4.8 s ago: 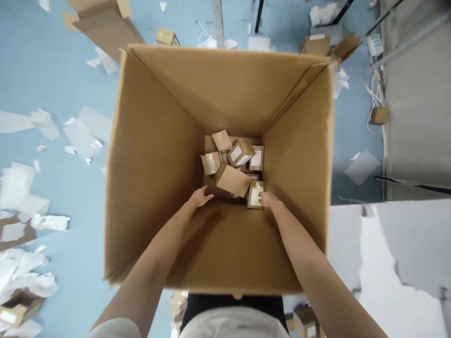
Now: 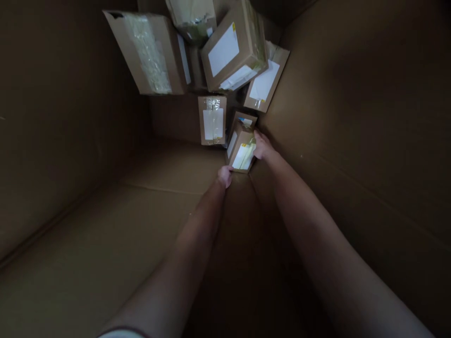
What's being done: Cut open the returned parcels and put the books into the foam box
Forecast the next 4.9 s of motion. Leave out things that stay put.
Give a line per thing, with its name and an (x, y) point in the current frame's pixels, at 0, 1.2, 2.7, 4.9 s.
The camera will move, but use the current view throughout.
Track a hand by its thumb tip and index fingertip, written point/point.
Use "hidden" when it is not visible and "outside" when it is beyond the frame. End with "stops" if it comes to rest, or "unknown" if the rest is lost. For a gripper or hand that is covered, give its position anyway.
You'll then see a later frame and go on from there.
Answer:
narrow taped cardboard parcel: (242, 151) hidden outside hidden
long taped cardboard parcel: (148, 54) (148, 54) (148, 54) (147, 72)

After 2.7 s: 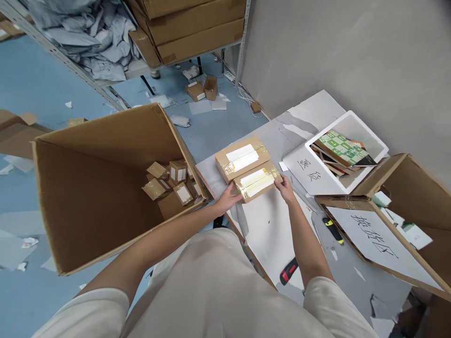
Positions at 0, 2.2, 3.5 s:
long taped cardboard parcel: (154, 189) (153, 194) (69, 175)
left hand: (245, 196)/(234, 181) (155, 200)/(151, 205) outside
right hand: (275, 180)/(277, 174) (152, 198)/(158, 194) (84, 171)/(110, 150)

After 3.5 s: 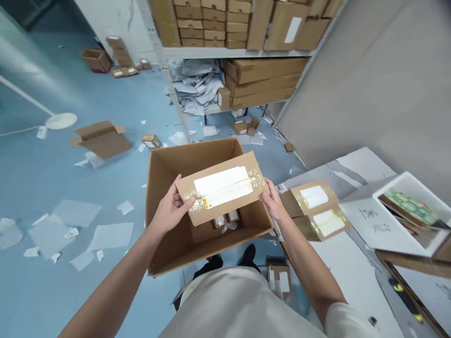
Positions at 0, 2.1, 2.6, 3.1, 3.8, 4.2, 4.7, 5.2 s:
long taped cardboard parcel: (221, 188) (372, 293) (377, 299) (367, 286) (385, 305) (376, 295) (370, 288) (368, 290)
right hand: (258, 190)/(256, 176) (366, 335)/(378, 328) (386, 329)/(367, 315) (382, 329)/(369, 315) outside/(381, 331) unknown

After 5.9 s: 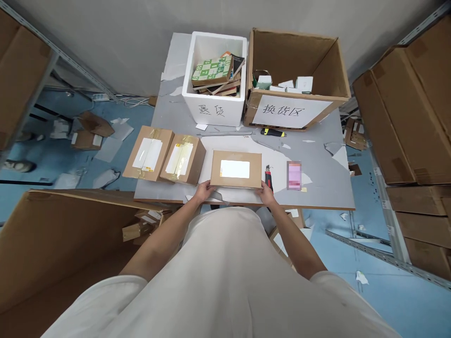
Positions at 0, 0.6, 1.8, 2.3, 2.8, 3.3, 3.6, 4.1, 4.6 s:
red and black utility knife: (268, 178) (268, 178) hidden (171, 168) (192, 167) (288, 169) (336, 170) (333, 168) (326, 168)
left hand: (218, 188)/(217, 183) (216, 175)/(214, 174) (227, 187)/(230, 179) (225, 187)/(230, 180) (225, 186)/(230, 180) (225, 187)/(229, 180) (230, 190)/(229, 179) (237, 189)/(233, 159) (238, 188)/(233, 159)
right hand: (256, 192)/(256, 179) (263, 174)/(262, 183) unknown

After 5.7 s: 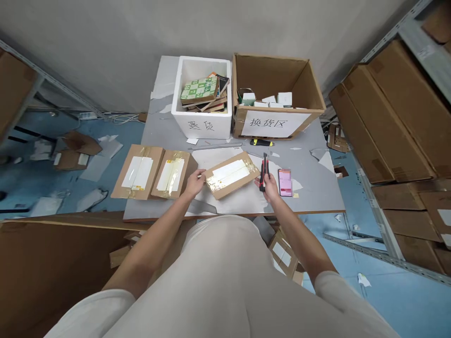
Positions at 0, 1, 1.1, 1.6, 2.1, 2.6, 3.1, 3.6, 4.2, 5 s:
red and black utility knife: (264, 173) (251, 200) (251, 197) (262, 165) (265, 185) (265, 183) (270, 187) (268, 195) (274, 191) (263, 177)
left hand: (207, 175)/(207, 171) (222, 154)/(222, 148) (220, 154)/(221, 149) (208, 187)/(203, 183) (217, 191)/(219, 168) (229, 189)/(222, 166) (229, 192)/(221, 167) (230, 192)/(221, 167) (226, 189)/(215, 164) (210, 180)/(209, 182)
right hand: (264, 172)/(263, 174) (253, 202)/(252, 199) (253, 199)/(253, 197) (263, 169)/(263, 168) (266, 189)/(269, 180) (268, 186)/(267, 177) (273, 192)/(268, 183) (270, 202)/(268, 191) (271, 198)/(273, 196) (260, 180)/(262, 180)

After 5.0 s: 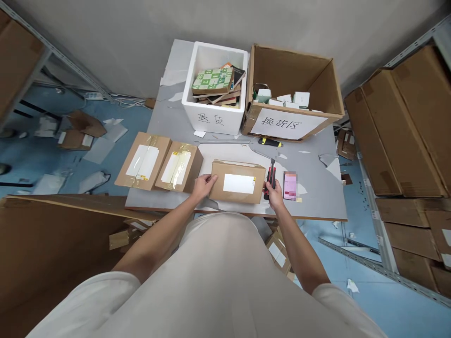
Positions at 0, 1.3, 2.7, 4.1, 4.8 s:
red and black utility knife: (270, 179) (272, 182) (228, 182) (277, 198) (282, 210)
left hand: (216, 176)/(214, 178) (213, 180)/(213, 184) (229, 201)/(232, 193) (237, 201)/(233, 172) (237, 201)/(233, 171)
right hand: (267, 182)/(268, 182) (268, 187)/(270, 184) (240, 187)/(226, 179) (281, 206)/(277, 194) (290, 217)/(283, 206)

